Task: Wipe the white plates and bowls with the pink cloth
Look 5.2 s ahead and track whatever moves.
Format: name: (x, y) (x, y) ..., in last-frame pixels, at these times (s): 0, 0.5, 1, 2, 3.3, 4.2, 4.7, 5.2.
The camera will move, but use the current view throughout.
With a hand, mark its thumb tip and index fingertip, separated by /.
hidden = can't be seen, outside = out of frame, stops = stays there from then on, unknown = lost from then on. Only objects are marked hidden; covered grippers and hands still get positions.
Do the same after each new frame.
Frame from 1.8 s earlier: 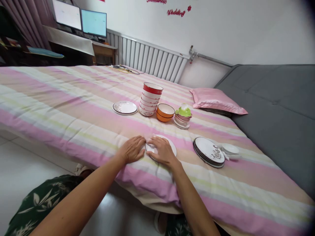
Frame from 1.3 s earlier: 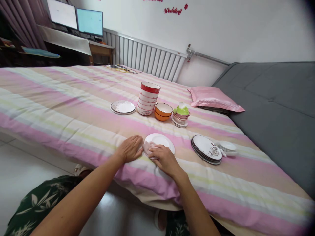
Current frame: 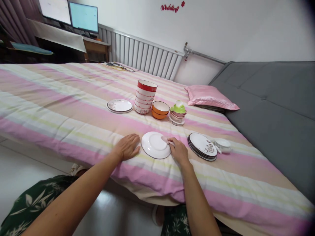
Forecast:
pink cloth: (166, 140) (166, 140) (166, 145) (156, 152) (181, 144) (165, 143) (158, 138) (142, 139)
right hand: (171, 144)/(168, 140) (172, 144)/(167, 139) (171, 146)/(169, 145) (159, 156)/(155, 156) (182, 142)/(186, 139) (163, 143)/(165, 137) (154, 141)/(157, 132) (140, 143)/(140, 135)

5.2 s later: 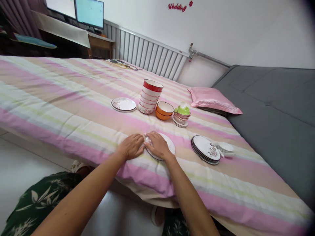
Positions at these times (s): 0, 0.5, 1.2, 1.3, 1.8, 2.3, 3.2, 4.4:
pink cloth: (148, 140) (149, 145) (166, 149) (166, 146) (165, 150) (164, 147) (156, 134) (154, 145)
right hand: (145, 143)/(145, 135) (149, 163)/(146, 151) (163, 150)/(169, 140) (163, 146)/(167, 138) (162, 140)/(165, 136) (160, 149)/(166, 140) (154, 137)/(154, 133) (155, 155)/(151, 150)

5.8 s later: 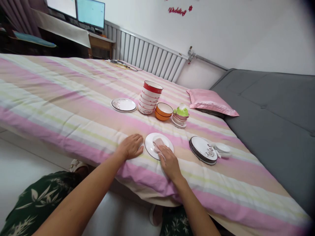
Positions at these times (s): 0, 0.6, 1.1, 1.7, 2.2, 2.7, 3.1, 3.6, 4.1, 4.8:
pink cloth: (158, 144) (167, 142) (151, 138) (153, 133) (168, 141) stops
right hand: (161, 154)/(157, 146) (168, 143)/(167, 138) (153, 139)/(148, 135) (155, 135)/(151, 133) (168, 142)/(168, 138) (169, 145)/(168, 142) stops

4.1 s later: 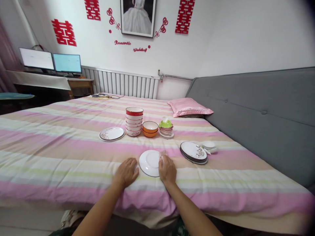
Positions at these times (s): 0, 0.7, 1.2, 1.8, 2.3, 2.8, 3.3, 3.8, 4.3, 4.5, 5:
white plate with dark rim: (152, 163) (152, 163) (152, 163) (153, 161) (153, 161) (150, 151) (144, 149) (150, 148) (147, 147) stops
pink cloth: (162, 157) (163, 156) (163, 155) (164, 155) (164, 156) (167, 150) (155, 146) (142, 150) (159, 141) (162, 143) (162, 147)
left hand: (138, 168)/(139, 165) (139, 167)/(139, 164) (139, 164)/(140, 162) (144, 155)/(144, 158) (152, 158)/(150, 155) (149, 154)/(145, 149) (146, 154)/(144, 151) (148, 156)/(145, 159) (145, 150)/(145, 149) (142, 149)/(140, 149) (141, 152)/(137, 147)
right hand: (162, 159)/(161, 156) (162, 159)/(162, 156) (162, 160)/(162, 157) (163, 159)/(163, 156) (164, 159)/(163, 156) (168, 149)/(168, 148) (157, 148)/(158, 142) (140, 149)/(139, 146) (162, 137)/(158, 138) (165, 138)/(161, 139) (165, 140)/(161, 143)

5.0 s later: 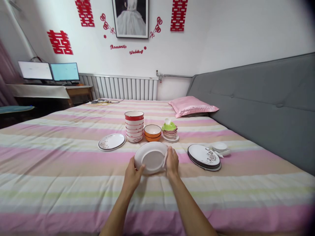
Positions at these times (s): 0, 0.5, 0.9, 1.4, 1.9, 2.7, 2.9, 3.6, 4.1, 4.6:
white plate with dark rim: (152, 157) (155, 161) (158, 161) (158, 162) (158, 164) (161, 164) (160, 164) (161, 164) (160, 166) (161, 163)
pink cloth: (168, 155) (168, 153) (149, 157) (159, 150) (162, 155) (170, 148) (159, 152) (163, 155) (159, 157) (147, 159)
left hand: (144, 163)/(140, 156) (148, 166)/(144, 152) (150, 168)/(146, 153) (151, 173)/(147, 160) (151, 170)/(148, 158) (153, 169)/(150, 154) (153, 168)/(150, 154) (153, 169)/(151, 154) (153, 170)/(151, 154) (150, 171)/(148, 162)
right hand: (172, 147)/(166, 149) (175, 146)/(167, 146) (151, 154)/(148, 152) (161, 155)/(156, 147) (162, 158)/(158, 149) (174, 141)/(172, 134) (159, 148)/(157, 141) (167, 156)/(161, 149) (159, 156)/(157, 150) (144, 161)/(146, 155)

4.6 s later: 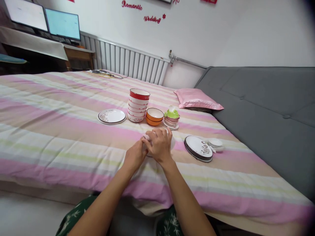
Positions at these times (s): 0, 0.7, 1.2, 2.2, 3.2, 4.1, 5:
white plate with dark rim: (158, 144) (156, 143) (153, 142) (144, 141) (152, 143) (142, 137) (148, 142)
pink cloth: (147, 137) (166, 134) (165, 136) (156, 136) (150, 136) (157, 139) (154, 135)
left hand: (147, 149)/(145, 141) (148, 147)/(144, 136) (144, 147)/(141, 138) (138, 140)/(137, 129) (147, 143)/(145, 130) (133, 138)/(128, 130) (142, 140)/(142, 127)
right hand: (144, 139)/(146, 134) (163, 133)/(165, 130) (162, 138)/(165, 129) (153, 138)/(154, 128) (152, 139)/(149, 130) (154, 137)/(155, 134) (151, 138)/(150, 128)

